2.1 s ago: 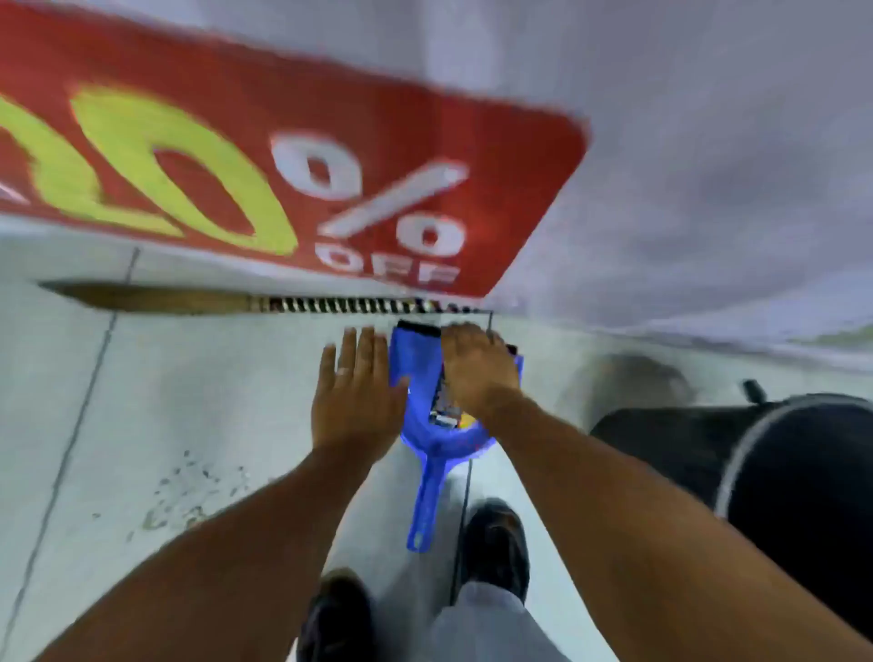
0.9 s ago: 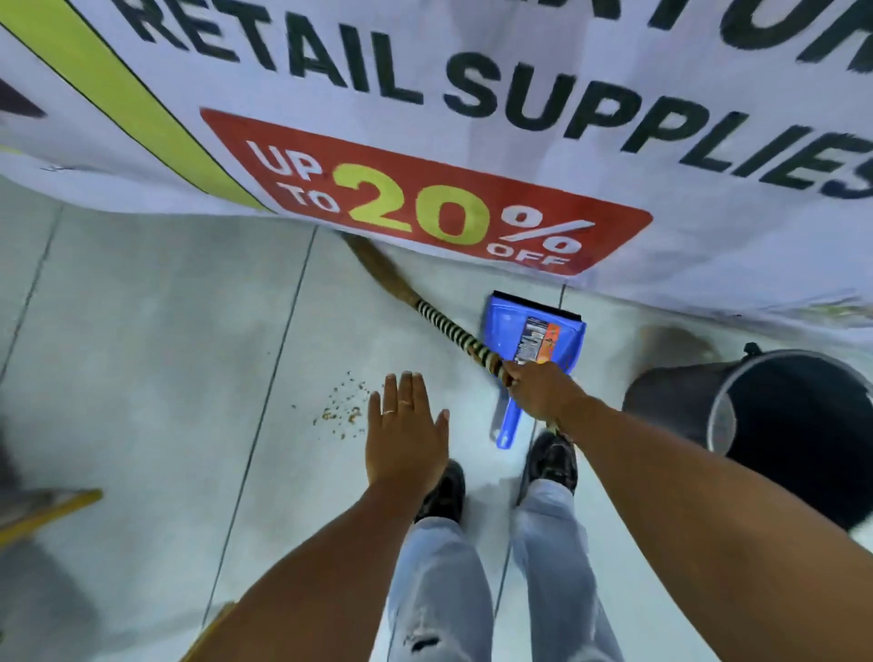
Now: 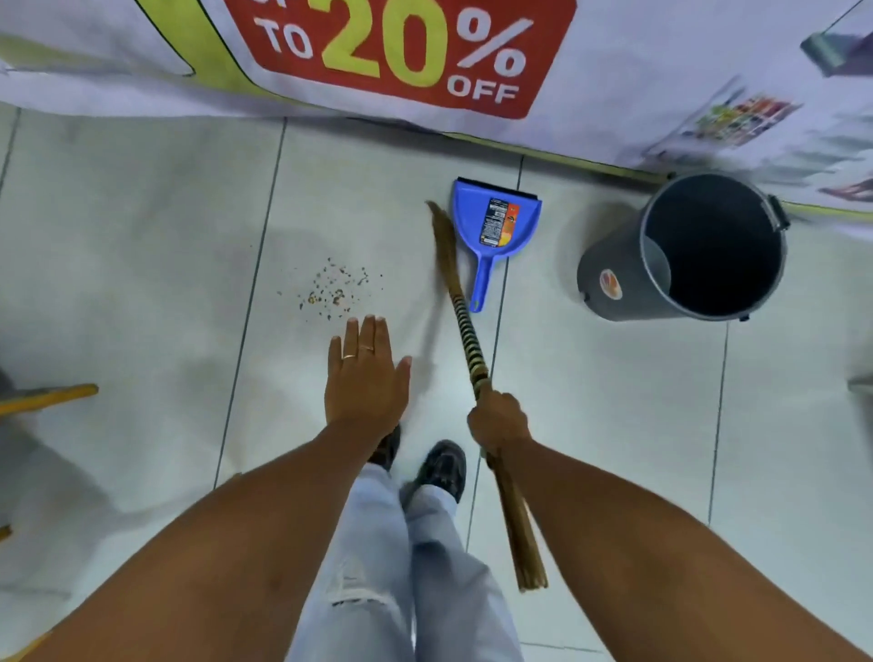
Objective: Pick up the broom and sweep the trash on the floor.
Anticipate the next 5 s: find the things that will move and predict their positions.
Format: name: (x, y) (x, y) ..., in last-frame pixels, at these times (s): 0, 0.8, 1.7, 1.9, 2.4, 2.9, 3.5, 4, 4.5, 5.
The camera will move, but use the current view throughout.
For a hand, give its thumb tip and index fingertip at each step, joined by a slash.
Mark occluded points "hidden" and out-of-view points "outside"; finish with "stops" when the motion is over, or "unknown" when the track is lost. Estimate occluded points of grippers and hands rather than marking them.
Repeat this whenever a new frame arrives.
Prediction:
straw broom with striped handle: (471, 348) (329, 385) (244, 398) (285, 322) (347, 230) (358, 212) (335, 172) (385, 217) (397, 274) (344, 335)
small pile of brown crumbs: (333, 289) (333, 289) (301, 288) (301, 276) (301, 276) (301, 276) (301, 276) (292, 265) (268, 244) (279, 298)
left hand: (400, 357)/(370, 318) (239, 401)/(212, 358) (148, 401)/(120, 357) (178, 368)/(151, 322) (276, 258)/(246, 231) (309, 232)/(272, 209) (288, 239)/(253, 220) (319, 249)/(284, 227) (303, 290)/(272, 264) (241, 343)/(213, 308)
right hand: (477, 413)/(480, 390) (346, 476)/(359, 440) (235, 467)/(251, 452) (279, 400)/(305, 366) (396, 276)/(402, 273) (454, 299)/(427, 265) (400, 194)/(396, 195) (478, 228)/(454, 217) (472, 314)/(459, 300) (435, 395)/(420, 369)

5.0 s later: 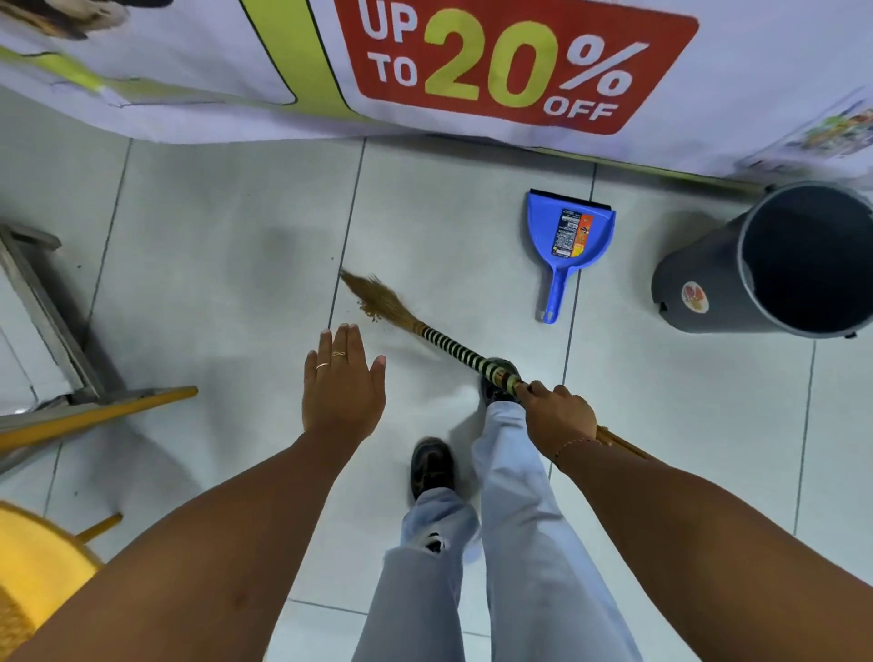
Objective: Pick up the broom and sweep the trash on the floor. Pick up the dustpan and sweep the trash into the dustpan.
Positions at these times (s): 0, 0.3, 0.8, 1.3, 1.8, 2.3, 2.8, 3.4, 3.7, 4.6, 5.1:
straw broom with striped handle: (456, 349) (500, 313) (721, 251) (654, 247) (653, 245) (572, 296) (454, 361) (431, 371) (420, 390) (411, 358) (559, 304)
blue plastic dustpan: (567, 239) (567, 239) (567, 239) (561, 235) (552, 250) (468, 268) (386, 349) (322, 369) (314, 350) (333, 351) (432, 277)
small pile of brown crumbs: (370, 310) (370, 310) (370, 310) (370, 310) (370, 310) (370, 310) (370, 310) (370, 310) (364, 320) (346, 351) (447, 277)
left hand: (377, 358)/(348, 325) (421, 354)/(393, 319) (608, 271)/(577, 245) (575, 283)/(543, 264) (579, 303)/(552, 302) (487, 354)/(460, 340) (354, 437)/(340, 413) (298, 420)/(281, 405) (276, 392)/(263, 368) (316, 413)/(301, 398) (412, 365)/(390, 347)
right hand: (542, 408)/(523, 383) (573, 415)/(559, 373) (699, 325)/(700, 325) (643, 323)/(650, 321) (656, 330)/(668, 316) (585, 340)/(596, 325) (457, 384)/(475, 371) (453, 418)/(464, 406) (460, 437)/(463, 418) (436, 421)/(448, 394) (580, 388)/(592, 354)

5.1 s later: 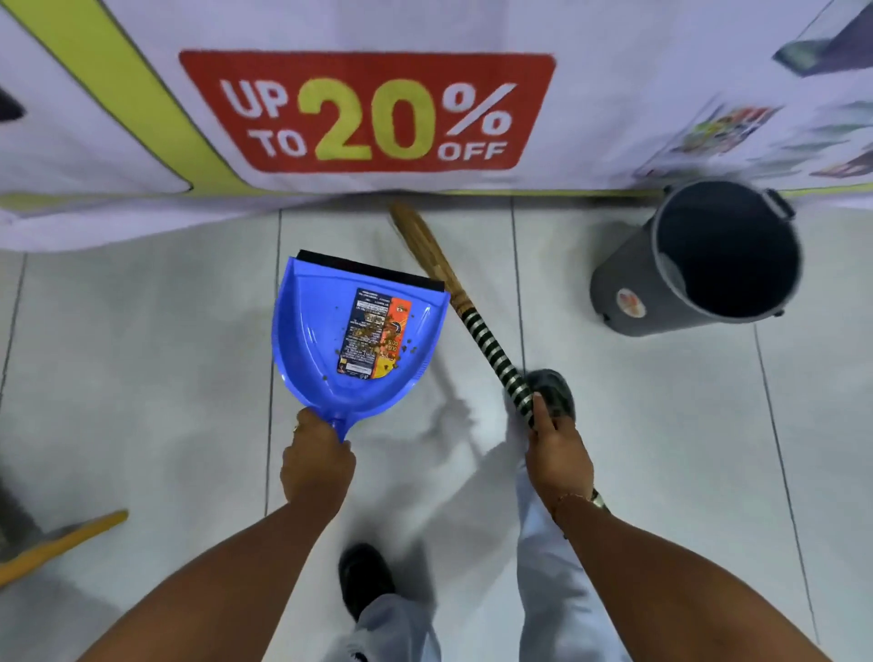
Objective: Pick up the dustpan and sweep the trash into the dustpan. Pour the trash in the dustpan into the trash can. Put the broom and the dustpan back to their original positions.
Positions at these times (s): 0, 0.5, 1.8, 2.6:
straw broom with striped handle: (488, 344) (624, 322) (491, 248) (427, 213)
blue plastic dustpan: (356, 338) (657, 232) (397, 251) (473, 272)
small pile of brown crumbs: (374, 334) (638, 268) hidden hidden
left hand: (344, 443)/(316, 428) (602, 276)/(585, 250) (390, 331)/(382, 321) (472, 318)/(465, 317)
right hand: (532, 428)/(537, 388) (653, 376)/(642, 346) (536, 277)/(527, 277) (537, 257)/(529, 253)

